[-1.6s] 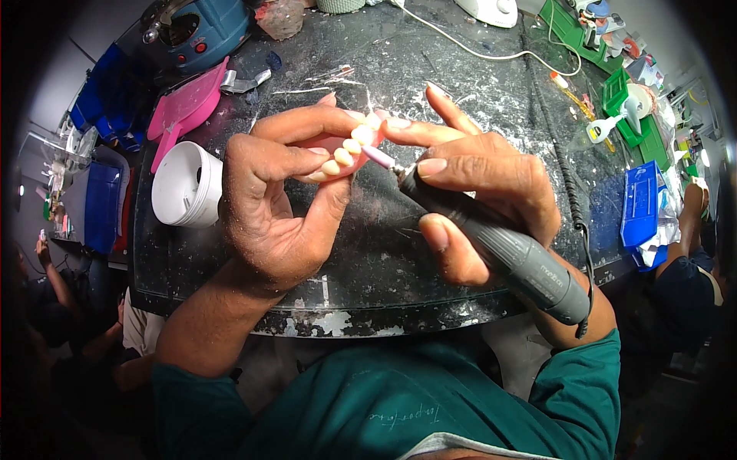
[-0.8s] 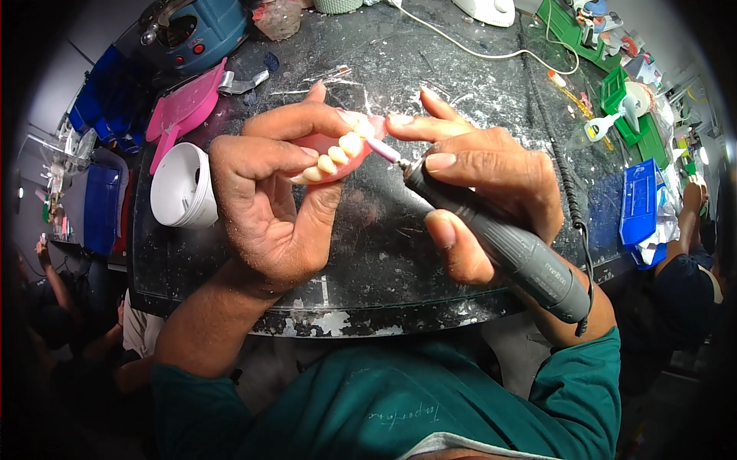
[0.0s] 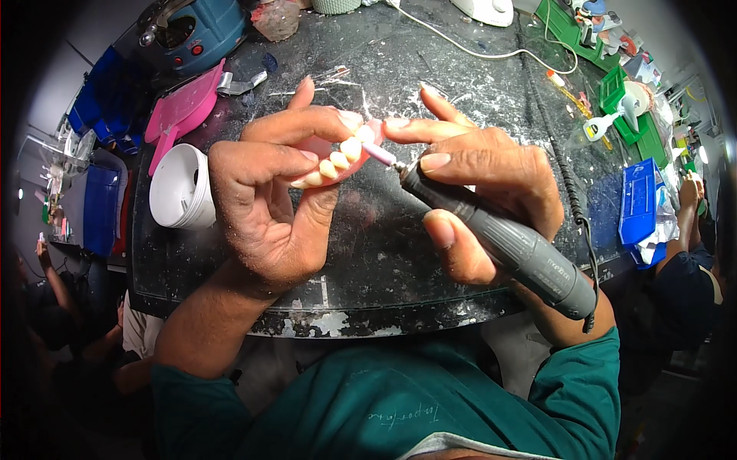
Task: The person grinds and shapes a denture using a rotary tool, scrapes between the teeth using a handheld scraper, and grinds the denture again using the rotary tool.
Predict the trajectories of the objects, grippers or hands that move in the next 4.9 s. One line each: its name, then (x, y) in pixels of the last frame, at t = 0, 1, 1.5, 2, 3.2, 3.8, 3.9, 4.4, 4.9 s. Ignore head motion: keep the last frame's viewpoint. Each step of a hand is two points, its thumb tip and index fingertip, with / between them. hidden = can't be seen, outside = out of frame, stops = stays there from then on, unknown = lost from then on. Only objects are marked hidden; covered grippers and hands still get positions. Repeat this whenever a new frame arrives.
pink denture with white teeth: (343, 156) (316, 118) (306, 107) (321, 123) (274, 120) (296, 129) (293, 145) (305, 175) (309, 201)
dark gray rotary tool: (497, 236) (509, 180) (499, 183) (497, 208) (429, 131) stops
metal scraper: hidden hidden hidden hidden hidden (561, 154) (572, 111) (431, 221) (409, 277)
left hand: (351, 170)/(307, 152) (330, 125)/(308, 110) (327, 113)/(309, 84) (342, 132)/(335, 103) (298, 117)/(309, 77) (294, 138)/(334, 94) (295, 154)/(326, 107) (321, 215)/(326, 130) (333, 271)/(323, 150)
right hand: (425, 231)/(441, 160) (432, 142)/(439, 109) (413, 146)/(424, 106) (408, 181)/(429, 122) (528, 123)/(547, 135) (568, 164)/(562, 152) (575, 131)/(560, 112) (398, 215)/(395, 183) (375, 260)/(381, 243)

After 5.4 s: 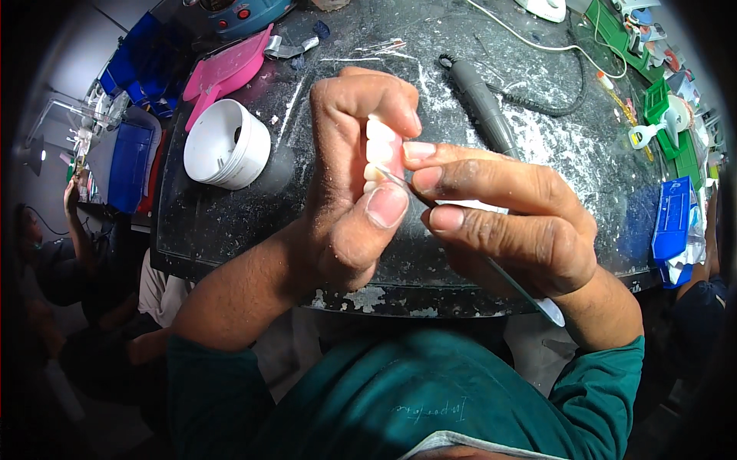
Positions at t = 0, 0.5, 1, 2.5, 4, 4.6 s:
pink denture with white teeth: (385, 152) (386, 151) (387, 145) (370, 140) (384, 158) (380, 156)
metal scraper: (474, 247) (477, 246) (471, 244) (531, 207) (485, 257) (491, 255)
left hand: (401, 226)/(398, 116) (401, 206)/(409, 125) (394, 191)/(411, 121) (306, 89)/(408, 105) (381, 215)/(423, 129) (392, 222)/(421, 106)
right hand: (431, 221)/(456, 206) (436, 214)/(456, 209) (436, 219)/(441, 220) (472, 153)/(494, 141) (436, 226)/(469, 218) (439, 219)/(471, 215)

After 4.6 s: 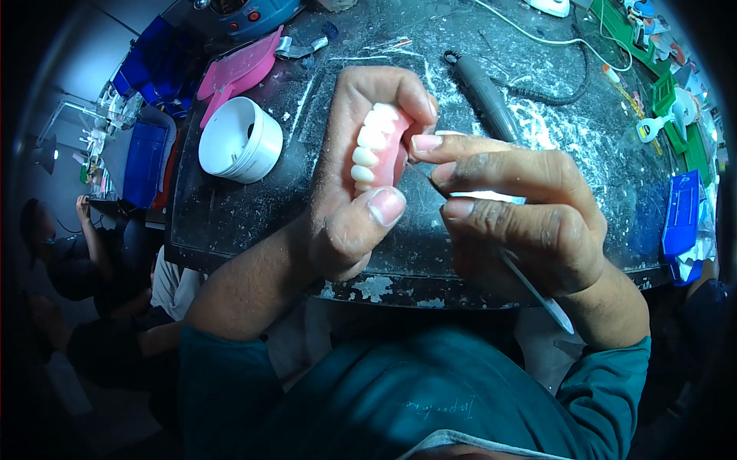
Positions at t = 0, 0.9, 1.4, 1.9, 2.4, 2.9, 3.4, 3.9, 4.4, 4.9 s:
pink denture with white teeth: (381, 146) (382, 134) (389, 150) (378, 151) (382, 141) (386, 138) (384, 153) (377, 153) (374, 171) (372, 172)
metal scraper: (493, 244) (508, 245) (498, 248) (488, 246) (493, 227) (488, 230) (500, 242) (507, 238) (494, 256) (487, 260)
left hand: (394, 210)/(420, 98) (448, 204)/(377, 92) (446, 190)/(383, 126) (394, 161)/(372, 133) (406, 146)/(389, 120) (411, 139)/(388, 122) (443, 175)/(379, 132) (407, 175)/(379, 85) (406, 227)/(424, 120) (398, 208)/(423, 127)
right hand: (441, 208)/(470, 201) (455, 204)/(494, 198) (447, 208)/(475, 201) (435, 225)/(465, 201) (438, 179)/(467, 172) (445, 179)/(478, 190) (452, 195)/(490, 194) (456, 202)/(495, 198) (442, 231)/(473, 219) (454, 224)/(457, 234)

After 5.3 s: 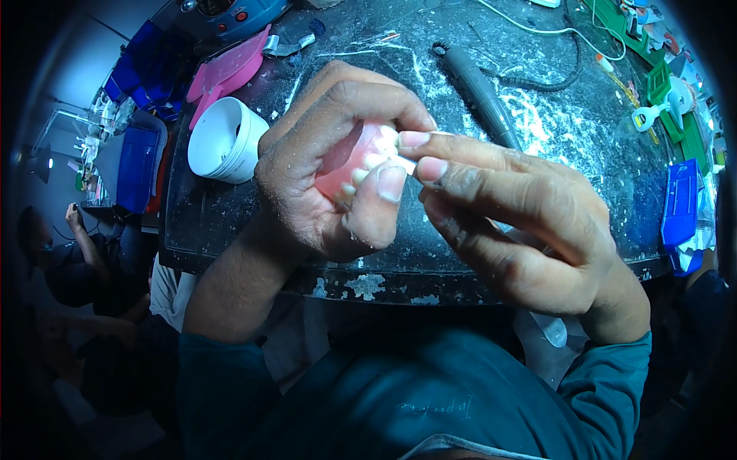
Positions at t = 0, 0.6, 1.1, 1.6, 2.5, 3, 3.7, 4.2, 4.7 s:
pink denture with white teeth: (359, 161) (357, 174) (355, 162) (416, 117) (378, 163) (378, 163) (378, 172) stops
metal scraper: (477, 247) (487, 259) (477, 252) (535, 200) (487, 253) (489, 251) (489, 268) (485, 255) (487, 257)
left hand: (386, 183)/(409, 116) (394, 228)/(411, 125) (388, 204)/(408, 113) (347, 84)/(411, 68) (394, 250)/(393, 151) (391, 265)/(391, 152) (387, 239)/(399, 159) (390, 254)/(389, 164) (388, 216)/(392, 164)
right hand: (443, 208)/(450, 220) (446, 240)/(452, 228) (439, 227)/(438, 229) (476, 152)/(505, 137) (435, 245)/(463, 226) (433, 247)/(456, 225) (440, 252)/(460, 245) (431, 237)/(460, 227) (426, 236)/(452, 224)

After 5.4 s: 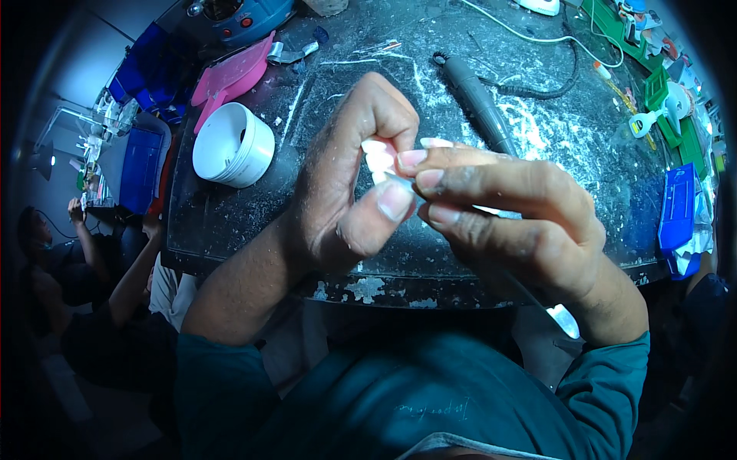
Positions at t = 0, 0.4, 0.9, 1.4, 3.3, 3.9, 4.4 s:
pink denture with white teeth: (383, 160) (372, 139) (380, 147) (377, 143) (363, 160) (363, 169) (363, 172)
metal scraper: (486, 251) (505, 235) (484, 246) (481, 243) (476, 257) (485, 267) (481, 269)
left hand: (392, 204)/(399, 150) (410, 152)/(372, 94) (382, 145)/(372, 124) (388, 150)/(367, 123) (397, 199)/(355, 132) (388, 213)/(351, 145) (408, 237)/(342, 147)
right hand: (433, 218)/(456, 212) (453, 209)/(482, 197) (436, 221)/(463, 210) (438, 220)/(446, 207) (432, 222)/(437, 226) (436, 239)/(445, 232) (434, 247)/(442, 244)

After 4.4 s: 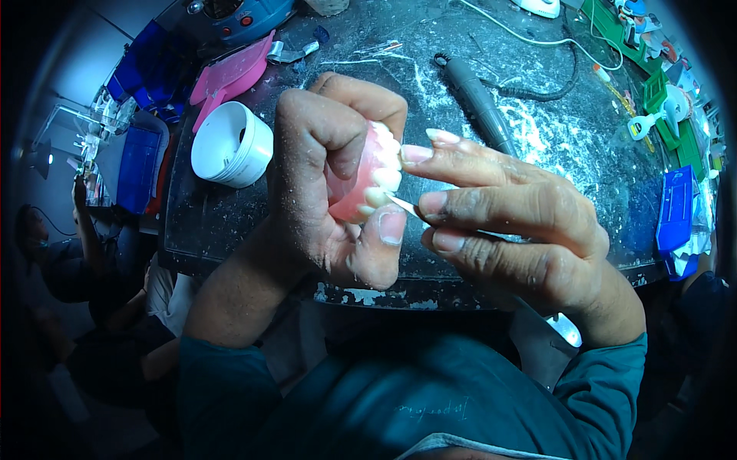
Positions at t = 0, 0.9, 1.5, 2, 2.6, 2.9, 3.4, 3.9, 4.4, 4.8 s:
metal scraper: (486, 269) (488, 253) (487, 264) (486, 260) (485, 261) (487, 269) (485, 268) (485, 269) (483, 263) (480, 260)
left hand: (414, 237)/(348, 146) (401, 200)/(364, 137) (408, 222)/(356, 142) (406, 219)/(356, 148) (383, 196)/(361, 147) (394, 217)/(356, 150) (407, 237)/(350, 152) (407, 246)/(346, 152) (383, 207)/(359, 148) (381, 192)/(363, 144)
right hand: (439, 248)/(449, 244) (435, 224)/(454, 215) (434, 244)/(452, 224) (429, 239)/(449, 222) (428, 232)/(447, 220) (434, 255)/(456, 234) (431, 254)/(451, 230) (437, 260)/(444, 241) (430, 239)/(451, 224) (433, 220)/(444, 221)

